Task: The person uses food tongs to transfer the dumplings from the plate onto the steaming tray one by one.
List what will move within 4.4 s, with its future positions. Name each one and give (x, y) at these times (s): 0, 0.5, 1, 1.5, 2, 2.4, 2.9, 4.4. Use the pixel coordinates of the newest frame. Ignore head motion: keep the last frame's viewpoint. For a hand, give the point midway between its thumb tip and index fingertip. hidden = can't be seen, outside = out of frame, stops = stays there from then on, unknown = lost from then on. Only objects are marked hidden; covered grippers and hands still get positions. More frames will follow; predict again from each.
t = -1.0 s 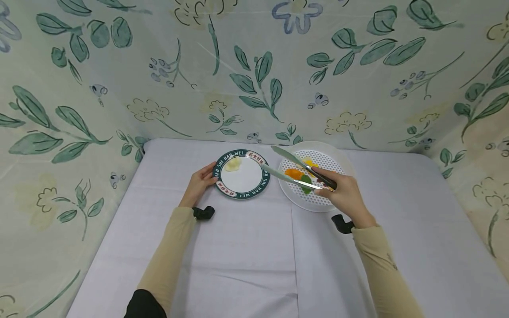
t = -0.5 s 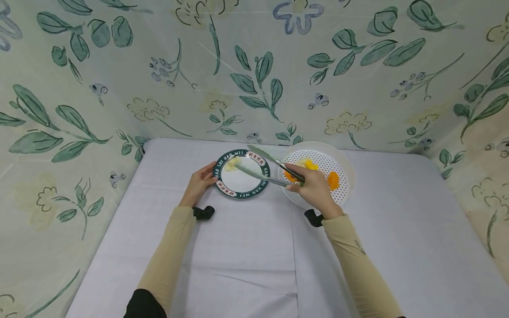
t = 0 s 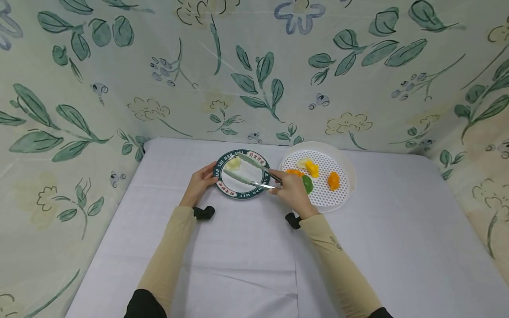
green-tipped metal food tongs: (254, 174) (253, 174) (253, 173) (254, 173) (273, 168) (306, 171) (332, 179) (306, 181)
pale yellow-white dumpling: (233, 163) (233, 163) (235, 161) (236, 163) (254, 156) (287, 157) (310, 165) (317, 183)
right hand: (273, 181) (267, 178) (267, 179) (269, 179) (291, 177) (326, 182) (354, 192) (322, 193)

